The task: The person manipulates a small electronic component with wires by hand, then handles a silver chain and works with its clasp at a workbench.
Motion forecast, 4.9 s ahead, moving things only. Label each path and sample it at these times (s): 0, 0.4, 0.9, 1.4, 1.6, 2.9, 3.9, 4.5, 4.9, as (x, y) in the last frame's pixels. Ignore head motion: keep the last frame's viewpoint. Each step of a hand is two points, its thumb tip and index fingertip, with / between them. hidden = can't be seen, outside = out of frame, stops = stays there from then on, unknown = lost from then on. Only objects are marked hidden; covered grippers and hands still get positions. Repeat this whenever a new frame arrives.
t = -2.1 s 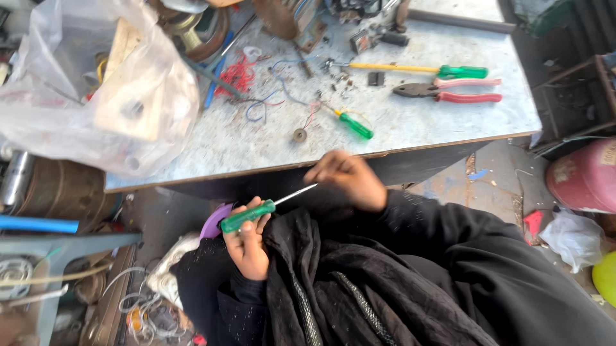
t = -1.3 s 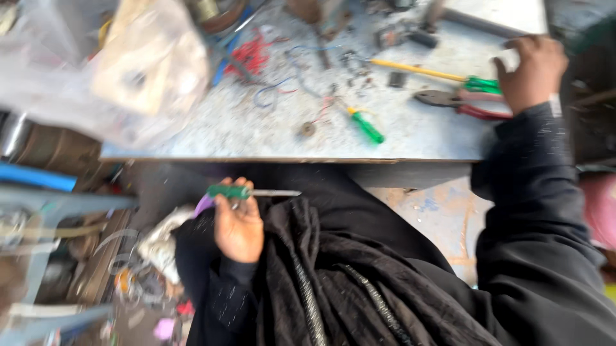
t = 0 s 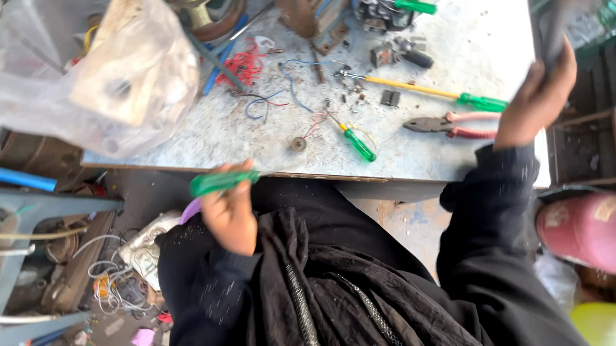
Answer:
green-handled screwdriver with bare steel shaft: (245, 178) (279, 146) (281, 146) (290, 142) (300, 141) (225, 156) (212, 163) (234, 163) (238, 164)
claw hammer: (556, 34) (511, 78) (510, 83) (467, 93) (435, 107) (414, 125) (397, 114) stops
small round metal motor with wires: (298, 144) (298, 144) (298, 144) (298, 144) (298, 144) (298, 144) (298, 144) (261, 137) (263, 148)
left hand: (239, 183)/(223, 168) (286, 147)/(284, 134) (288, 148)/(282, 133) (294, 147)/(290, 131) (304, 147)/(296, 128) (230, 160)/(214, 150) (215, 167)/(200, 158) (239, 167)/(224, 156) (244, 166)/(229, 156)
right hand: (536, 70)/(558, 44) (501, 114)/(515, 99) (495, 120)/(505, 103) (462, 129)/(472, 102) (434, 141)/(444, 109) (416, 138)/(416, 113) (300, 135)/(295, 127) (284, 141)/(277, 129) (288, 155)/(278, 140)

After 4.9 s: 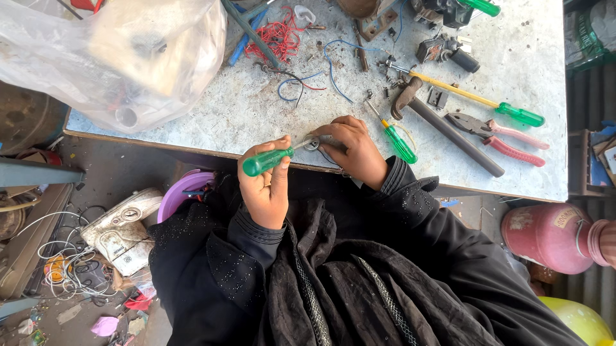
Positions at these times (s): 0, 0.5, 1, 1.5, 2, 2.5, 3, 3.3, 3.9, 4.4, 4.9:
green-handled screwdriver with bare steel shaft: (279, 156) (275, 155) (283, 140) (253, 155) (307, 178) (255, 168) (260, 160) (270, 142) (242, 159) (255, 178) (271, 176)
small round metal motor with wires: (312, 143) (313, 144) (312, 146) (314, 144) (307, 147) (301, 150) (301, 152) (304, 153) (306, 149) stops
left hand: (285, 159)/(272, 145) (278, 159)/(265, 144) (292, 143)/(286, 131) (252, 151)/(237, 143) (321, 170)/(314, 163) (261, 167)/(243, 155) (267, 159)/(254, 144) (278, 139)/(268, 128) (239, 156)/(225, 153) (248, 182)/(244, 176) (281, 174)/(276, 168)
right hand: (321, 151)/(314, 134) (315, 157)/(313, 136) (316, 158)/(315, 142) (314, 155)/(314, 142) (308, 162)/(303, 146) (303, 163)/(303, 143) (304, 164)/(301, 145) (304, 164)/(302, 148) (305, 160)/(299, 139) stops

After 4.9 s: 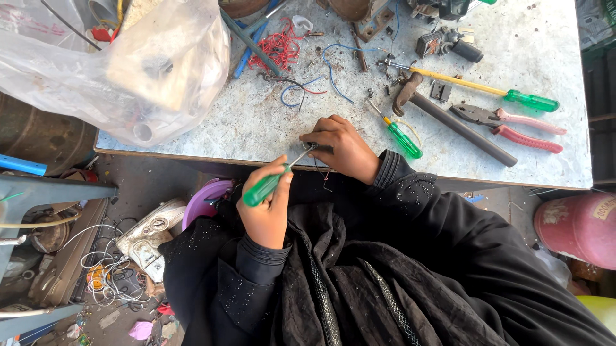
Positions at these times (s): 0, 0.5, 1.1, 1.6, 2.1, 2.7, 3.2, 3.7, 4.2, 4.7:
green-handled screwdriver with bare steel shaft: (277, 177) (322, 111) (304, 123) (296, 128) (299, 128) (301, 122) (306, 132) (302, 127) (305, 126) (263, 151)
claw hammer: (450, 120) (450, 120) (450, 120) (457, 128) (455, 103) (420, 109) (353, 147) (432, 63) (401, 95) (435, 130)
left hand: (287, 174)/(282, 169) (330, 121)/(316, 104) (320, 127)/(310, 119) (310, 132)/(303, 127) (316, 135)/(307, 129) (317, 132)/(305, 125) (319, 131)/(306, 126) (315, 140)/(303, 130) (317, 136)/(306, 130) (266, 149)/(265, 137)
right hand: (313, 159)/(302, 139) (313, 157)/(311, 143) (310, 158)/(310, 147) (409, 121)/(409, 103) (439, 104)/(453, 79) (401, 113)/(413, 54) (359, 158)/(335, 117) (416, 131)/(427, 78) (379, 144)/(385, 140) (415, 124)/(410, 96)

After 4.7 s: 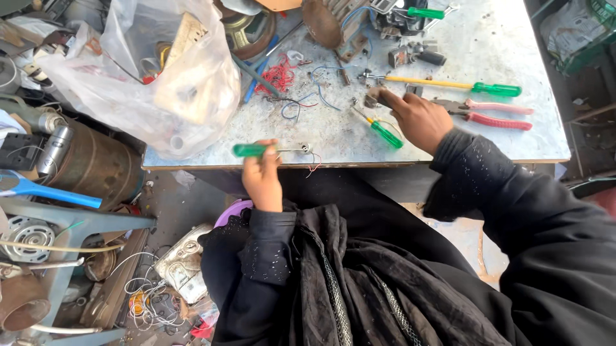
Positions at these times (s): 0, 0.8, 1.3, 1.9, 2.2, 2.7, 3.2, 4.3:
green-handled screwdriver with bare steel shaft: (267, 151) (280, 175) (303, 191) (343, 229) (275, 210) (276, 213) (276, 216) (283, 220)
small round metal motor with wires: (305, 148) (342, 166) (351, 167) (356, 177) (324, 196) (302, 215) (302, 218) (302, 230)
left hand: (269, 148)/(268, 140) (275, 175)/(278, 167) (307, 202)/(289, 187) (346, 248)/(342, 252) (299, 220)/(300, 216) (299, 225)/(296, 212) (295, 226)/(293, 214) (304, 234)/(301, 226)
right hand: (391, 115)/(382, 92) (347, 166)/(332, 158) (353, 161)/(343, 162) (365, 181)/(348, 172) (335, 198)/(321, 187) (310, 218)/(299, 208) (308, 229)/(299, 215) (305, 239)/(297, 225)

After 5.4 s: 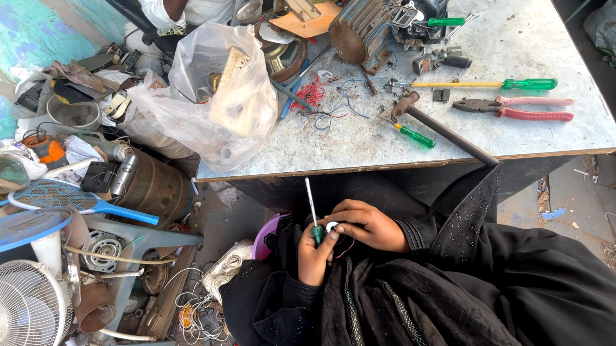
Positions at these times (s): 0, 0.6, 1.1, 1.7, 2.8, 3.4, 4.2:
green-handled screwdriver with bare steel shaft: (314, 218) (317, 219) (314, 221) (319, 217) (340, 183) (358, 134) (359, 111)
small round metal motor with wires: (332, 227) (333, 228) (333, 222) (370, 137) stops
left hand: (334, 232)/(333, 225) (339, 232)/(334, 227) (330, 235)/(329, 220) (333, 241)/(319, 211) (331, 204)/(325, 190) (353, 144)/(348, 131) (371, 111)/(365, 106)
right hand: (338, 232)/(326, 220) (337, 230)/(326, 222) (341, 225)/(331, 212) (373, 146)/(370, 129) (426, 139)/(424, 125) (443, 128)/(443, 116) (436, 142)/(435, 121)

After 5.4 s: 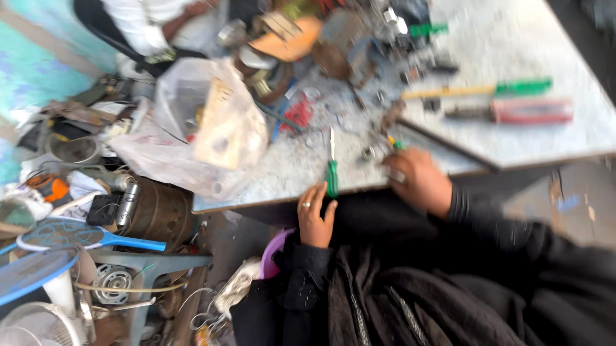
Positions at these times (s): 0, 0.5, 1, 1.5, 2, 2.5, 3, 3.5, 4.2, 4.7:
small round metal motor with wires: (369, 154) (368, 154) (368, 154) (351, 204) (350, 206) (354, 208) (357, 189) (364, 196) (323, 206) (344, 159)
left hand: (335, 201)/(324, 182) (333, 208)/(324, 191) (329, 210)/(322, 195) (352, 211)/(347, 193) (354, 213)/(347, 195) (359, 216)/(352, 199) (362, 197)/(347, 178) (368, 203)/(358, 187) (320, 211)/(321, 191) (349, 167)/(342, 156)
right hand: (391, 182)/(381, 166) (366, 163)/(364, 148) (376, 161)/(365, 154) (353, 202)/(348, 198) (361, 216)/(355, 200) (365, 217)/(361, 204) (427, 157)/(427, 135) (405, 174)/(400, 159) (398, 174)/(393, 161) (345, 137)/(335, 126)

